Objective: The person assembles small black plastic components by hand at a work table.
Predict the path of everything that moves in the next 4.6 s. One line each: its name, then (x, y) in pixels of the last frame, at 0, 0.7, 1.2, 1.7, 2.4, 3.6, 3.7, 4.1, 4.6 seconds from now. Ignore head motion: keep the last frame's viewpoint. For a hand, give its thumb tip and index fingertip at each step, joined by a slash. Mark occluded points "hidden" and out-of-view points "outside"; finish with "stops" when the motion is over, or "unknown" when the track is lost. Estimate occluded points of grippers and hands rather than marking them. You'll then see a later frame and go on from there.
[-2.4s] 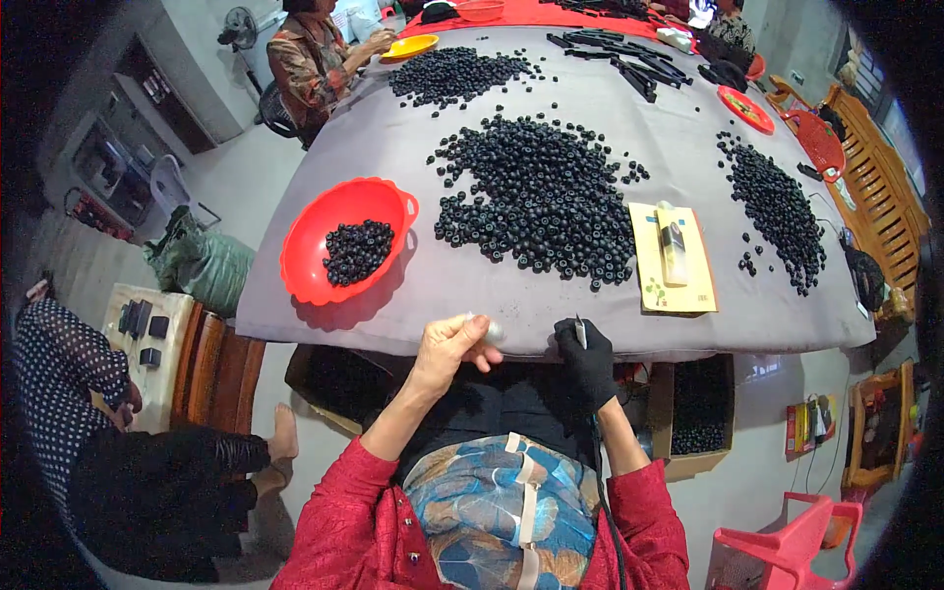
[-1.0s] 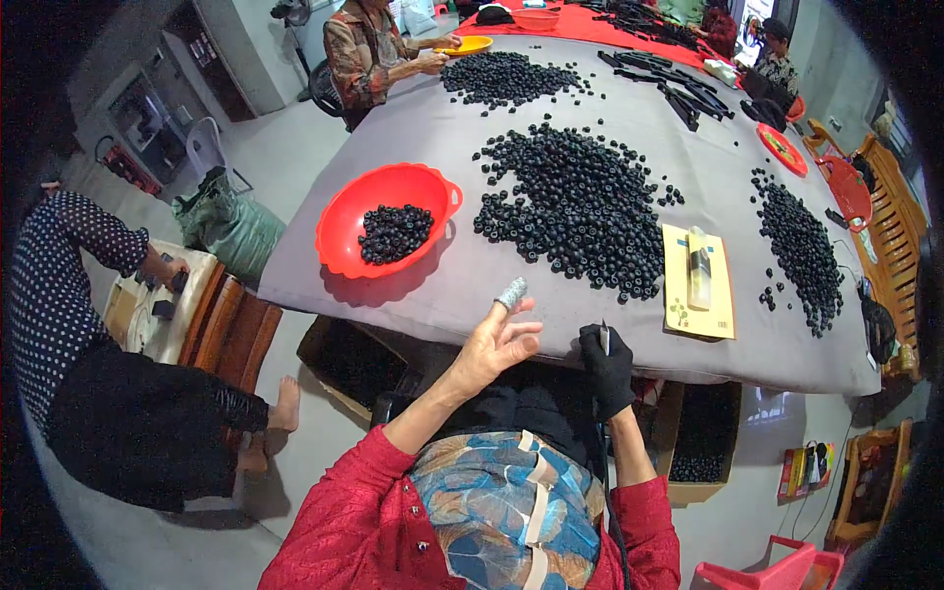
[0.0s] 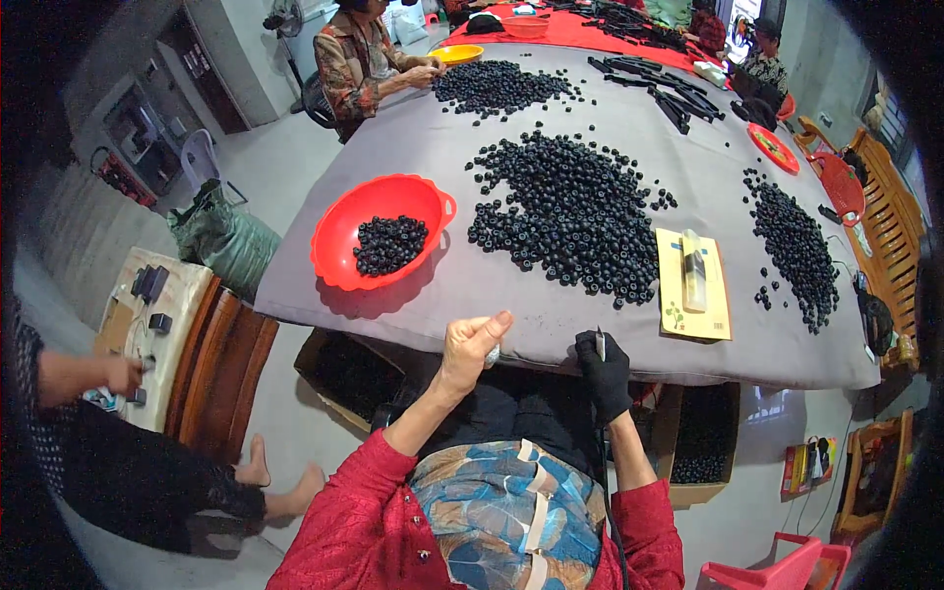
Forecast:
small metal trimming knife: (600, 344) (601, 343) (600, 345) (601, 345) (604, 345) (593, 361) (585, 365) (579, 364) (576, 367)
left hand: (502, 316)/(497, 352) (522, 325)/(500, 347) (528, 332)/(507, 349) (468, 291)/(475, 283) (490, 311)/(481, 308) (558, 402)/(567, 393) (554, 406)/(562, 398) (552, 409)/(554, 409) (548, 419)/(552, 417)
right hand: (580, 341)/(580, 341) (583, 342)/(579, 341) (580, 343)/(579, 342) (583, 342)/(580, 342) (586, 339)/(584, 343) (564, 365)/(563, 359) (558, 370)/(557, 367) (552, 377)/(551, 379) (547, 390)/(553, 385)

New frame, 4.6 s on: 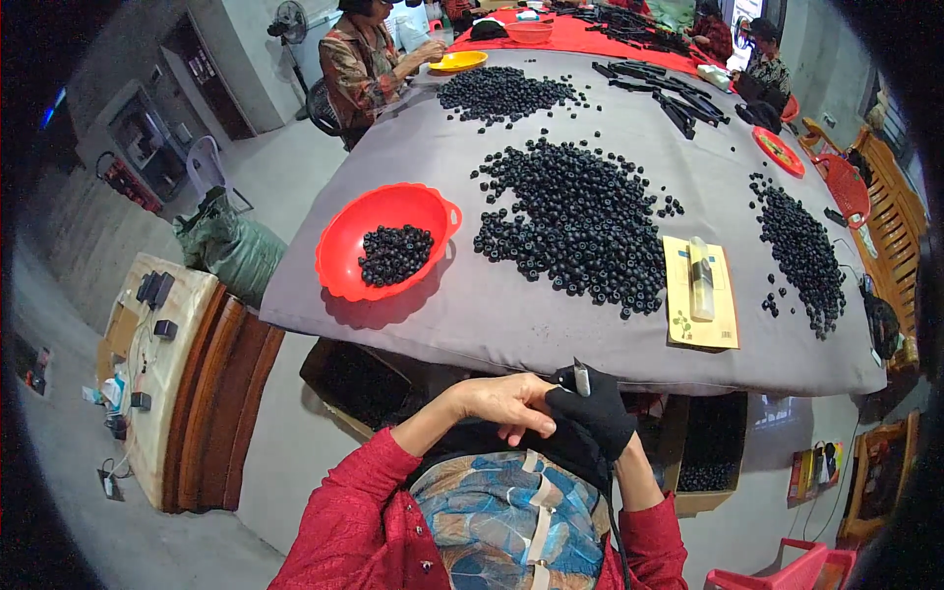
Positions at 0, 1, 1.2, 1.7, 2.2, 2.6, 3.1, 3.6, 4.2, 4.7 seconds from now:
small metal trimming knife: (581, 379) (610, 355) (608, 353) (608, 356) (608, 356) (609, 358) (611, 361) (606, 360) (600, 368) (610, 358)
left hand: (553, 431)/(557, 429) (526, 318)/(521, 344) (522, 312)/(522, 329) (531, 336)/(530, 344) (518, 305)/(520, 330) (517, 297)/(530, 317) (564, 330)/(602, 348) (575, 343)/(609, 355) (587, 351)/(608, 361) (506, 266)/(507, 256)
right hand: (552, 402)/(558, 397) (591, 349)/(584, 347) (589, 350)/(582, 349) (591, 349)/(583, 350) (590, 352)/(583, 355) (584, 357)/(581, 358) (589, 359)/(594, 347) (592, 362)/(604, 343) (581, 370)/(597, 347) (595, 355)/(600, 341)

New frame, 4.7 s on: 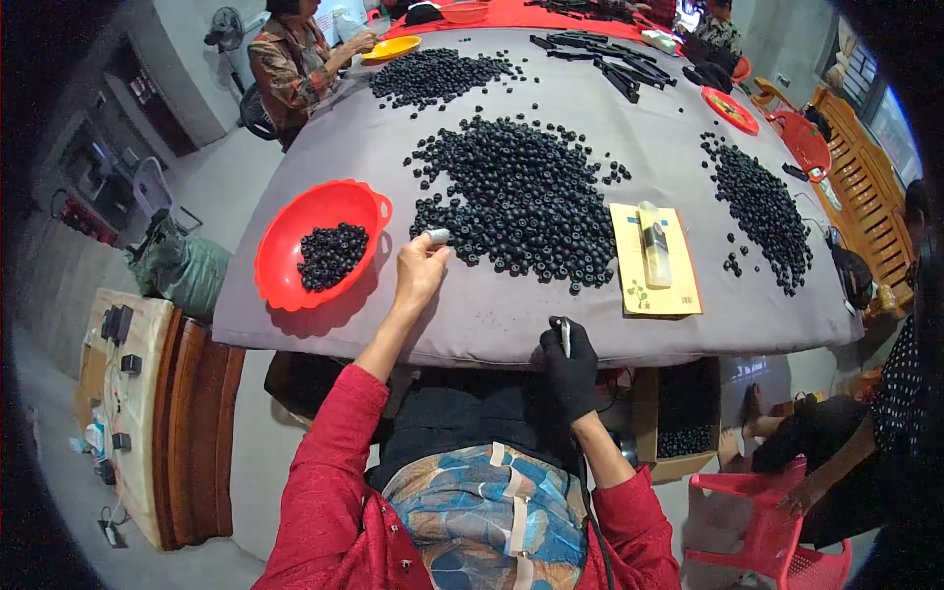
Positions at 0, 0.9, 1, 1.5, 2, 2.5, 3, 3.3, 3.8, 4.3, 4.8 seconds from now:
small metal trimming knife: (565, 336) (560, 335) (563, 334) (561, 333) (561, 335) (551, 340) (558, 339) (541, 333) (520, 351) stops
small black plastic ring: hidden hidden hidden hidden (534, 330) (530, 331) (526, 331) (522, 334) (513, 340) stops
left hand: (447, 251)/(447, 241) (480, 272)/(478, 260) (487, 276)/(481, 266) (487, 273)/(480, 271) (520, 332)/(526, 332) (521, 325)/(519, 337) (525, 337)/(528, 327) (521, 343)/(524, 330) (510, 344)/(512, 334) stops
right hand: (548, 334)/(552, 320) (544, 336)/(549, 322) (544, 337)/(551, 322) (541, 340)/(548, 321) (540, 335)/(541, 321) (530, 342)/(533, 330) (536, 342)/(540, 333) (545, 342)/(545, 324) (525, 368)/(522, 343) (516, 387)/(520, 350) (520, 382)/(518, 350)

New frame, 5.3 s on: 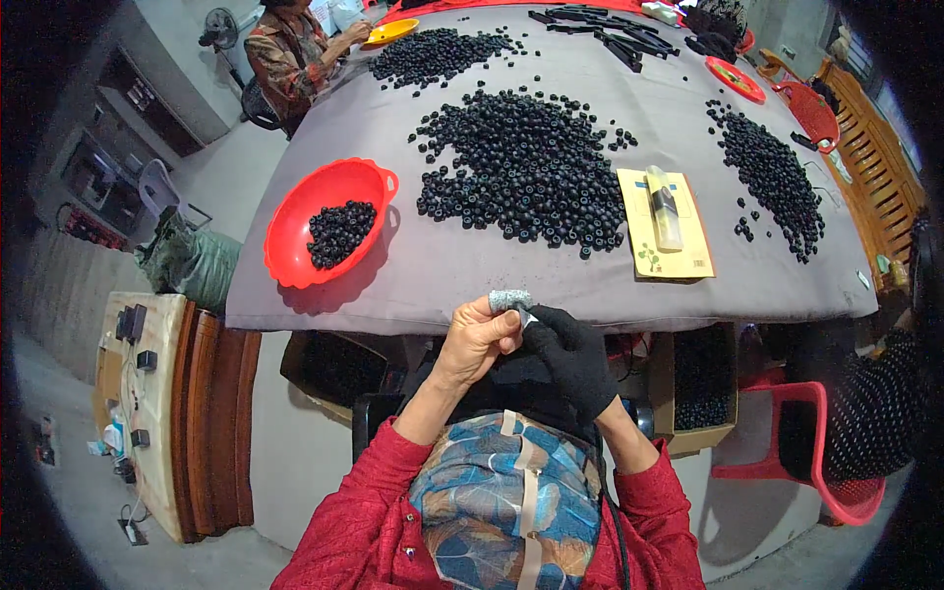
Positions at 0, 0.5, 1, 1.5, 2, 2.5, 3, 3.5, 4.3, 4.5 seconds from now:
small metal trimming knife: (527, 317) (525, 317) (533, 312) (528, 317) (530, 321) (527, 318) (524, 316) (530, 312) (553, 302) (558, 307)
left hand: (515, 312)/(523, 304) (517, 317)/(526, 307) (525, 317)/(532, 309) (514, 312)/(522, 302) (515, 312)/(521, 301) (513, 313)/(521, 304) (513, 314)/(522, 302) (520, 316)/(529, 304) (533, 320)/(541, 316) (525, 313)/(531, 316)
right hand: (524, 356)/(526, 320) (531, 343)/(526, 318) (533, 336)/(531, 320) (526, 354)/(528, 320) (523, 358)/(526, 325) (523, 359)/(524, 324) (521, 359)/(522, 323) (530, 338)/(526, 320) (539, 307)/(536, 318) (541, 311)/(536, 315)

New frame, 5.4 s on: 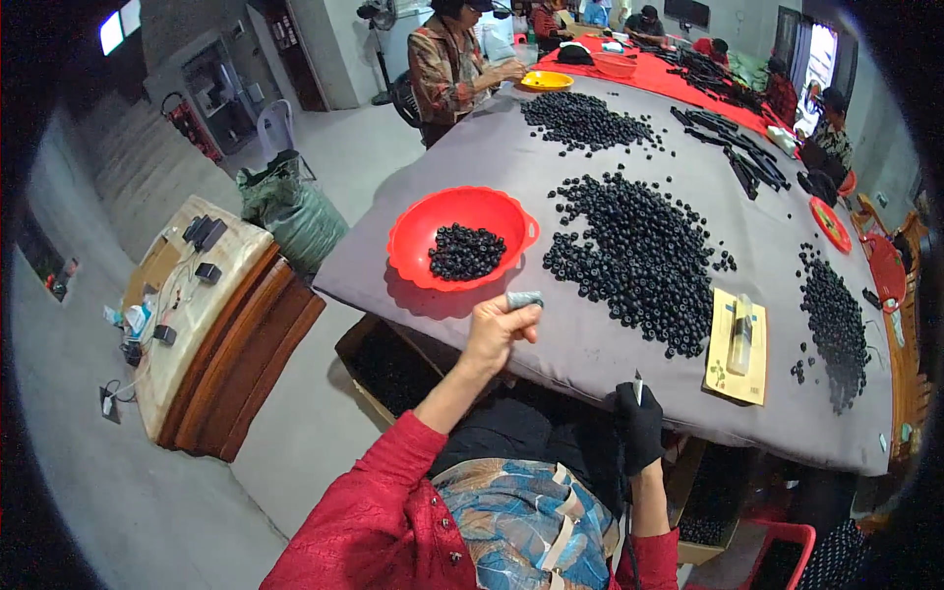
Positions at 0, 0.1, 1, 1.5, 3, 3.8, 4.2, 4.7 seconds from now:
small black plastic ring: (537, 304) (519, 295) hidden hidden hidden hidden hidden hidden
left hand: (536, 307)/(538, 302) (517, 299)/(519, 295) (580, 297)/(572, 288) (575, 300)/(575, 293) (612, 403)/(619, 400) stops

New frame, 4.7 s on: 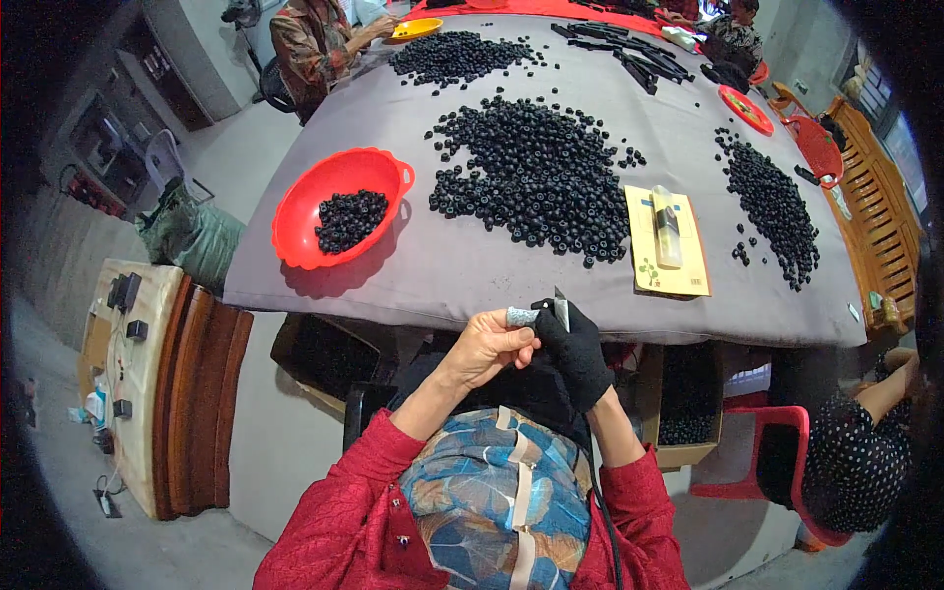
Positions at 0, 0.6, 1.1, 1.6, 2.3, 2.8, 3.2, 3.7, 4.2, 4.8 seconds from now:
small metal trimming knife: (562, 310) (536, 324) (532, 323) (530, 324) (526, 322) (526, 321) (525, 322) (525, 321) (537, 314) (550, 313)
small black plastic ring: (534, 326) (521, 310) (519, 311) (519, 311) (515, 313) (515, 314) (514, 314) (515, 315) (526, 315) (529, 323)
left hand: (529, 330)/(534, 329) (516, 315)/(526, 306) (514, 316)/(523, 305) (514, 315)/(522, 307) (513, 318)/(521, 311) (512, 318)/(524, 312) (513, 318)/(523, 315) (514, 319)/(525, 313) (518, 316)/(524, 315) (522, 325)/(531, 324)
right hand: (541, 315)/(537, 320) (531, 346)/(532, 319) (520, 368)/(527, 327) (518, 370)/(526, 327) (517, 362)/(524, 326) (517, 364)/(524, 328) (516, 362)/(523, 327) (514, 364)/(520, 325) (533, 330)/(531, 322) (535, 315)/(532, 326)

